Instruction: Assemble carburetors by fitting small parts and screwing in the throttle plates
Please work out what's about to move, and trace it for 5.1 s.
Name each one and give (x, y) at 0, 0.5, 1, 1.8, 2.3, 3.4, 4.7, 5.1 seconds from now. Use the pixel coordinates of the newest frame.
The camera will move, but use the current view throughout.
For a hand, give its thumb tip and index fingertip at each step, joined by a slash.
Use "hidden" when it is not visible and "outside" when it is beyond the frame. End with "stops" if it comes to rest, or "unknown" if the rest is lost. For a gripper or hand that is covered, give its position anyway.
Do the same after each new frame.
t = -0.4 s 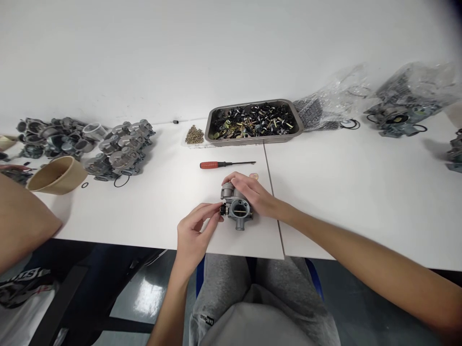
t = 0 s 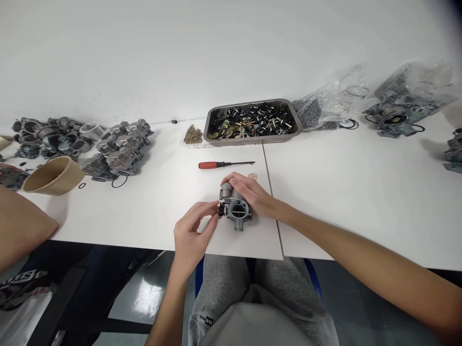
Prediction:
red-handled screwdriver: (219, 164) (219, 164) (219, 164) (221, 164) (218, 156) (214, 147) stops
left hand: (217, 216)/(221, 205) (217, 215)/(221, 207) (218, 224)/(223, 208) (220, 170)/(218, 166) (220, 159)/(214, 157) (213, 144)/(209, 143) stops
right hand: (230, 178)/(223, 189) (230, 178)/(224, 190) (230, 177)/(220, 189) (254, 168)/(256, 169) (254, 165)/(257, 157) (256, 165)/(254, 160) (248, 165)/(250, 164) (250, 165)/(252, 166)

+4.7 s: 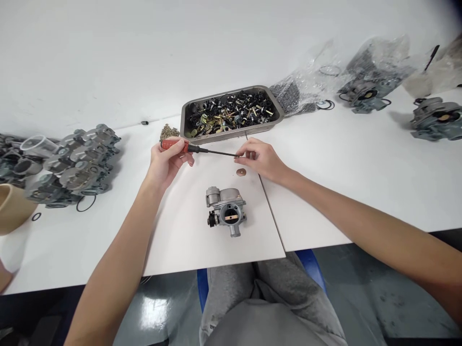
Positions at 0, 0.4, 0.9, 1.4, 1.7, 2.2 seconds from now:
red-handled screwdriver: (194, 148) (194, 150) (196, 151) (195, 151) (193, 147) (167, 112)
left hand: (188, 143)/(188, 145) (188, 143)/(189, 146) (193, 146)/(190, 148) (194, 145)/(189, 144) (190, 138)/(181, 133) (171, 69)/(166, 63)
right hand: (234, 161)/(236, 160) (236, 162)/(238, 162) (238, 162)/(240, 165) (235, 168)/(238, 171) (233, 170)/(235, 170) (240, 171)/(237, 177)

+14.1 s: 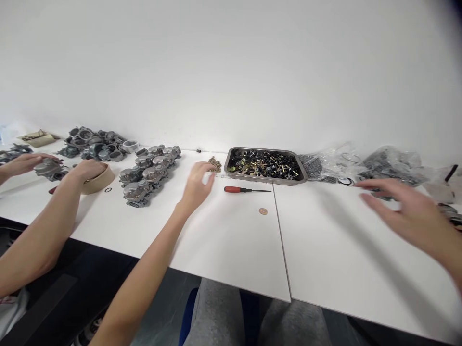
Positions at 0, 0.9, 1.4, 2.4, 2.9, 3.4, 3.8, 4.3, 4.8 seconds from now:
grey metal carburetor body: (139, 194) (173, 196) (258, 235) stops
red-handled screwdriver: (243, 190) (243, 190) (243, 190) (224, 166) (187, 156) (191, 159) (191, 160) (187, 154) (190, 156)
left hand: (211, 175)/(213, 172) (178, 190)/(164, 184) (253, 224)/(259, 208) (225, 168)/(222, 166) (184, 148)/(179, 154) (190, 151)/(185, 155) (191, 151)/(186, 155) (184, 146)/(179, 152) (184, 146)/(180, 153)
right hand: (345, 196)/(339, 191) (265, 206)/(259, 199) (266, 251)/(263, 233) (275, 198)/(274, 204) (268, 203)/(266, 210) (265, 205)/(264, 211) (265, 205)/(264, 213) (268, 200)/(268, 205) (266, 202)/(267, 207)

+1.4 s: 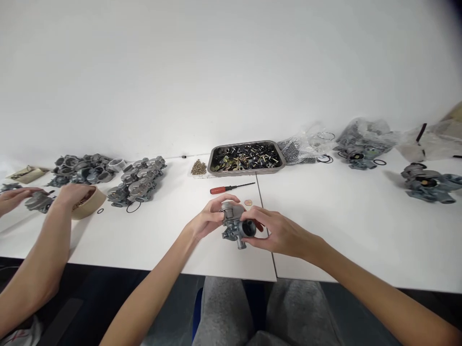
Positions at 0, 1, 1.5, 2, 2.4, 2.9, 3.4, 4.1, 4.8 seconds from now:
red-handled screwdriver: (227, 188) (203, 168) (166, 164) (171, 167) (171, 167) (164, 162) (168, 164) (207, 178) (216, 182)
small brass screw: hidden hidden hidden hidden hidden hidden (189, 168) (233, 189) (241, 192)
left hand: (226, 216)/(236, 200) (203, 169)/(201, 167) (161, 157)/(159, 163) (168, 159)/(166, 164) (169, 159)/(166, 164) (159, 156)/(157, 162) (161, 156)/(159, 163) (201, 169)/(200, 174) (212, 177)/(210, 177)
right hand: (244, 238)/(241, 223) (254, 188)/(255, 194) (250, 194)/(251, 201) (248, 196)/(249, 203) (248, 196)/(249, 204) (250, 191)/(252, 196) (249, 193)/(251, 198) (250, 194)/(251, 197) (249, 164)/(245, 163)

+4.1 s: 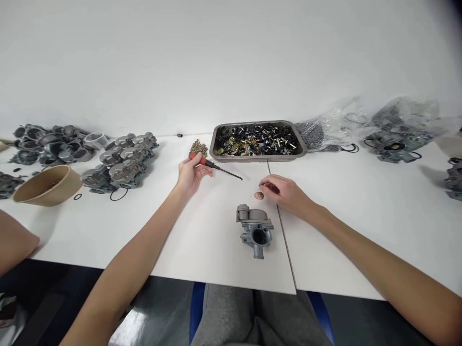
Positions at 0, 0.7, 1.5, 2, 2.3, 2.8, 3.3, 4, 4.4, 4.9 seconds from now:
red-handled screwdriver: (211, 164) (221, 170) (229, 176) stops
brass throttle shaft with black lever: hidden hidden (250, 150) (244, 131) (220, 161) (222, 151) hidden hidden hidden hidden
brass throttle shaft with black lever: hidden hidden hidden hidden hidden hidden (248, 151) (214, 162) stops
small brass screw: (242, 179) (251, 184) (263, 178) stops
left hand: (203, 153)/(201, 159) (217, 163)/(214, 163) (229, 175)/(223, 173) (226, 173)/(223, 169) (224, 164)/(217, 155) (225, 165)/(216, 161) (222, 163)/(213, 160) (207, 151)/(197, 147) (219, 158)/(215, 153) (220, 160)/(216, 156)
right hand: (263, 186)/(262, 190) (264, 149)/(258, 148) (257, 153)/(247, 152) (247, 136)/(243, 129) (222, 158)/(218, 150) (225, 154)/(224, 149) (248, 154)/(248, 152) (218, 163)/(216, 162) (217, 155)/(217, 160) (226, 161)/(222, 175)

